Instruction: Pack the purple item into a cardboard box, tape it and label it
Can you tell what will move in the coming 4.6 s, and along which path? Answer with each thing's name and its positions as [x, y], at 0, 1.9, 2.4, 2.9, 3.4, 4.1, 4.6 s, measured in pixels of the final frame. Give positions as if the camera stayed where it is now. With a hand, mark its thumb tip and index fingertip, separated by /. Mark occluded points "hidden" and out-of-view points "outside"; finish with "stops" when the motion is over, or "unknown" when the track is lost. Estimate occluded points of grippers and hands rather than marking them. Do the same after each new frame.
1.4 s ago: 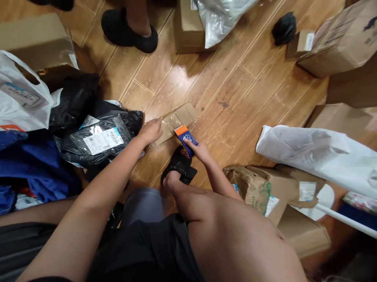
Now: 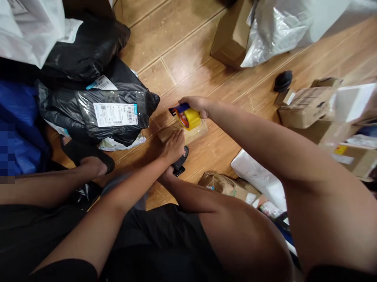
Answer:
small taped cardboard box: [184, 133] [188, 125] [190, 126] [191, 127] [192, 128] [190, 127] [181, 121]
blue and orange tape dispenser: [186, 115] [235, 159] [217, 166] [215, 168] [202, 162] [204, 159] [199, 144]
left hand: [183, 147]/[185, 137] [185, 137]/[181, 136] [186, 140]/[182, 136] [184, 147]/[181, 138] [185, 147]/[180, 138] [184, 143]/[183, 134] [175, 115]/[176, 110]
right hand: [176, 102]/[177, 111] [240, 157]/[235, 165] [219, 171]/[219, 176] [217, 172]/[215, 176] [203, 166]/[203, 170] [204, 161]/[205, 166] [200, 145]/[194, 149]

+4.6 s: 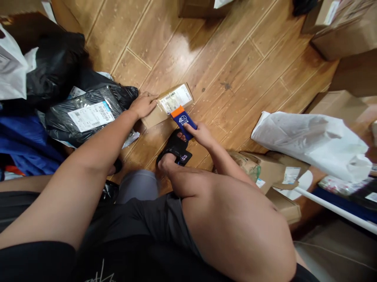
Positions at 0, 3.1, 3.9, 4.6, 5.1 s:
small taped cardboard box: [166, 106] [163, 104] [167, 122] [167, 111] [174, 109]
blue and orange tape dispenser: [184, 123] [186, 132] [194, 126] [186, 116] [197, 140]
left hand: [156, 101]/[158, 96] [155, 108]/[154, 103] [167, 121]/[166, 107] [171, 129]/[167, 112] [169, 126]/[165, 107]
right hand: [182, 123]/[183, 130] [185, 142]/[186, 139] [195, 124]/[192, 135] [185, 110]/[186, 122] [197, 141]/[195, 147]

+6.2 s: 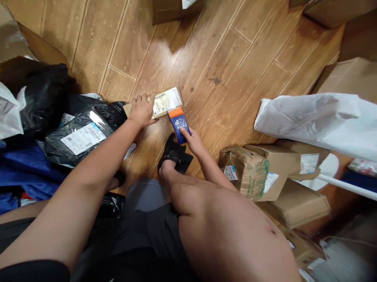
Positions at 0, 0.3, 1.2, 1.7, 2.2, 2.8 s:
small taped cardboard box: [157, 105] [162, 128] [161, 123] [166, 118] [157, 108] [157, 130]
blue and orange tape dispenser: [180, 125] [195, 146] [185, 140] [187, 150] [179, 123] [184, 121]
left hand: [157, 121]/[154, 92] [162, 136]/[165, 115] [167, 140]/[162, 122] [165, 134]/[160, 118] [157, 109]/[153, 97] [162, 134]/[161, 111]
right hand: [179, 129]/[178, 134] [196, 148]/[193, 153] [183, 142]/[183, 147] [191, 199]/[190, 183] [178, 126]/[178, 132] [185, 117]/[183, 130]

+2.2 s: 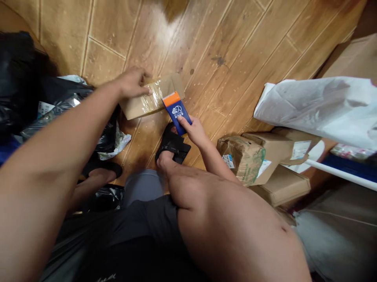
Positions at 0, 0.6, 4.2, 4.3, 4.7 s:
small taped cardboard box: [152, 96] [153, 121] [161, 108] [161, 108] [157, 118]
blue and orange tape dispenser: [177, 113] [184, 111] [180, 143] [182, 144] [200, 127]
left hand: [153, 96]/[147, 81] [159, 125]/[157, 99] [163, 120]/[153, 97] [163, 120]/[153, 96] [151, 115]/[145, 104]
right hand: [177, 117]/[176, 123] [185, 106]/[182, 121] [208, 197]/[206, 178] [210, 196]/[208, 177] [199, 122]/[196, 130]

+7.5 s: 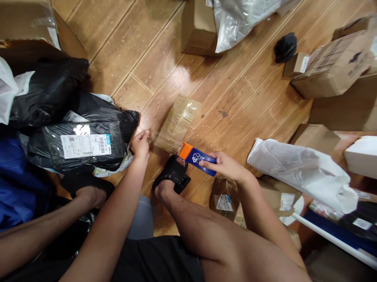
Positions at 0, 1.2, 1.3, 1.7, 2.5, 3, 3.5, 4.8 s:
small taped cardboard box: [177, 125] [191, 118] [192, 118] [185, 116] [182, 110] [182, 124] [179, 119] [172, 126]
blue and orange tape dispenser: [198, 159] [192, 158] [191, 158] [186, 152] [191, 153] [178, 155] [178, 157] [194, 159]
left hand: [149, 129]/[148, 132] [192, 135]/[170, 111] [191, 136]/[172, 110] [178, 125]/[176, 105] [171, 145]/[153, 120] [159, 145]/[154, 133] [179, 122]/[166, 109] [167, 116]/[157, 103]
right hand: [199, 165]/[204, 169] [192, 160]/[191, 164] [191, 161]/[189, 164] [189, 157]/[188, 162] [193, 157]/[187, 159] [177, 158]/[180, 164] [178, 161]/[183, 166] [196, 160]/[198, 163]

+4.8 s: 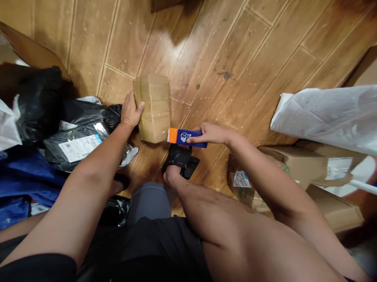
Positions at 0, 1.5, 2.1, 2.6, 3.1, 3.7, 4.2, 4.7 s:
small taped cardboard box: [153, 108] [141, 104] [148, 106] [146, 103] [149, 100] stops
blue and orange tape dispenser: [187, 138] [195, 128] [180, 139] [185, 133] [184, 132] [182, 132] [193, 110] [221, 100]
left hand: [149, 99]/[138, 86] [132, 96]/[131, 98] [134, 95]/[136, 101] [140, 96]/[126, 96] [150, 96]/[136, 92] [156, 96]/[137, 90] [155, 99]/[136, 89] [165, 114]/[140, 92]
right hand: [187, 139]/[195, 140] [192, 132]/[204, 133] [178, 145]/[191, 146] [184, 138]/[200, 139] [181, 138]/[199, 136] [177, 135]/[190, 135] [189, 116]/[200, 119] [210, 109]/[221, 103]

